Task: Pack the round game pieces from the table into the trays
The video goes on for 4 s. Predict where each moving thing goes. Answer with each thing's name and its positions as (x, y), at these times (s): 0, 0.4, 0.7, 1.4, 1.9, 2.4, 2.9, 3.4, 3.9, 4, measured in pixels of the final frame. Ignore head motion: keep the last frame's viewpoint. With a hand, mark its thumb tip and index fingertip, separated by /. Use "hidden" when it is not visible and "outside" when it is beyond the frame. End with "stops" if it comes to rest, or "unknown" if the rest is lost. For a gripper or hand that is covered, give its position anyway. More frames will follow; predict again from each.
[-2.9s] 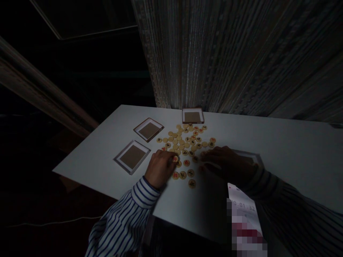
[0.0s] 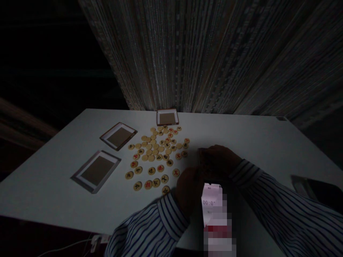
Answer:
round wooden piece, red character: (170, 135) (170, 135) (170, 135) (170, 135) (168, 137) (168, 140) (187, 151) hidden hidden hidden
left hand: (201, 173)/(203, 169) (199, 175)/(203, 170) (174, 182)/(177, 174) (135, 163)/(139, 159) (147, 149)/(152, 146) (150, 145)/(153, 142) (186, 155)/(189, 155) (212, 157)/(216, 157) (200, 160)/(201, 158) (201, 161)/(201, 159)
right hand: (206, 157)/(203, 157) (206, 158)/(204, 158) (200, 162)/(195, 159) (180, 145)/(178, 146) (168, 141)/(168, 142) (167, 142)/(165, 139) (190, 159)/(185, 152) (215, 164)/(206, 154) (211, 154)/(209, 154) (210, 154)/(209, 155)

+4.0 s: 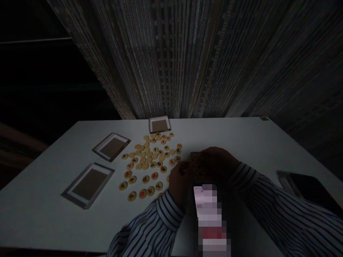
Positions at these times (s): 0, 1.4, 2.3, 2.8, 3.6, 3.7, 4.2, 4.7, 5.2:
round wooden piece, red character: (164, 136) (164, 136) (160, 140) (159, 139) (182, 148) (191, 150) hidden hidden hidden
left hand: (192, 165)/(192, 163) (193, 168)/(192, 165) (152, 148)/(153, 143) (151, 148)/(151, 143) (181, 147)/(183, 147) (188, 148)/(191, 148) (193, 164)/(193, 162) (194, 167)/(194, 163) (194, 169)/(194, 164)
right hand: (201, 157)/(201, 158) (202, 163)/(199, 160) (163, 143)/(163, 143) (163, 143)/(163, 144) (184, 153)/(181, 146) (193, 155)/(188, 147) (210, 157)/(208, 157) (210, 158)/(210, 159) (211, 160)/(207, 158)

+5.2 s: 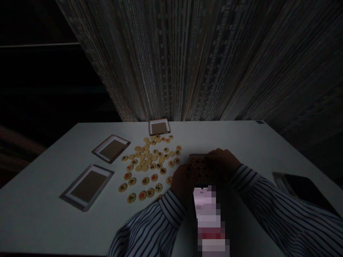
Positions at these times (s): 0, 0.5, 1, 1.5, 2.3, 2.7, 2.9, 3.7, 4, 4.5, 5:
round wooden piece, red character: (163, 139) (163, 139) (162, 139) (164, 142) (214, 151) (213, 157) (214, 158) hidden hidden hidden hidden
left hand: (193, 170)/(193, 165) (170, 157)/(170, 151) (151, 146)/(152, 141) (161, 143)/(165, 143) (192, 160)/(193, 160) (190, 171)/(192, 166) (190, 171)/(192, 166) (181, 177)/(182, 170) (180, 192)/(181, 183) (199, 193)/(206, 191) (176, 212)/(180, 206)
right hand: (210, 162)/(206, 160) (191, 150)/(188, 148) (163, 140)/(163, 138) (164, 146)/(164, 141) (214, 154)/(212, 151) (213, 158)/(213, 157) (213, 159)/(212, 157) (216, 157)/(214, 155) (223, 165)/(219, 160) (222, 176)/(216, 169) (225, 179)/(220, 172)

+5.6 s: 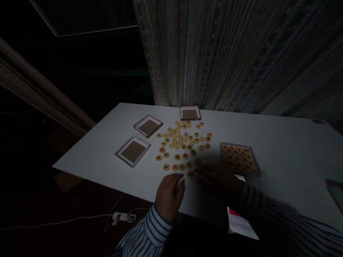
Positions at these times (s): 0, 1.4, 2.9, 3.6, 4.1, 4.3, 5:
round wooden piece, black character: (182, 167) (182, 167) (182, 167) (209, 172) hidden hidden hidden
left hand: (181, 183)/(184, 176) (225, 168)/(226, 167) (184, 169)/(184, 162) (207, 178)/(210, 168) (233, 174)/(236, 172) (241, 171)/(243, 169) (226, 166)/(225, 164)
right hand: (201, 179)/(194, 173) (262, 173)/(257, 168) (250, 168)/(242, 162) (218, 174)/(214, 173) (241, 176)/(233, 170) (248, 176)/(240, 167) (249, 169)/(243, 164)

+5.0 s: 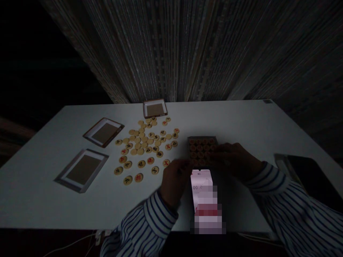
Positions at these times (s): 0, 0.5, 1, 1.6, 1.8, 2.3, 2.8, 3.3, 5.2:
round wooden piece, black character: (128, 180) (128, 180) (128, 180) (128, 180) (128, 180) (126, 183) (166, 182) (190, 180) hidden
left hand: (191, 165)/(190, 162) (191, 166)/(191, 163) (191, 167)/(191, 164) (159, 192)/(161, 188) (133, 195)/(133, 187) (128, 186)/(125, 177) (171, 191)/(168, 183) (190, 179)/(191, 178) (154, 178)/(158, 172)
right hand: (213, 162)/(208, 156) (212, 164)/(207, 157) (219, 162)/(214, 158) (211, 166)/(205, 163) (190, 170)/(184, 170) (172, 180)/(168, 182) (168, 187)/(166, 184) (194, 186)/(186, 175) (198, 163)/(191, 162)

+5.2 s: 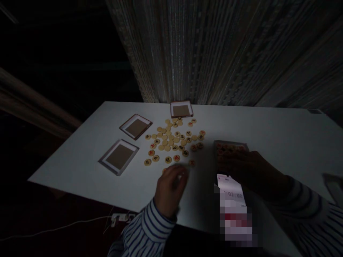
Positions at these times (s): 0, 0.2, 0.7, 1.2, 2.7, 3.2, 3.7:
round wooden piece, black character: (148, 162) (148, 162) (147, 164) (188, 172) hidden hidden hidden
left hand: (185, 174)/(188, 170) (152, 168)/(153, 161) (150, 166)/(148, 160) (194, 181)/(191, 174) (209, 172)/(210, 171) (209, 173)/(209, 172) (164, 173)/(164, 168)
right hand: (228, 168)/(219, 166) (213, 168)/(205, 166) (190, 169)/(183, 169) (191, 176)/(189, 175) unknown

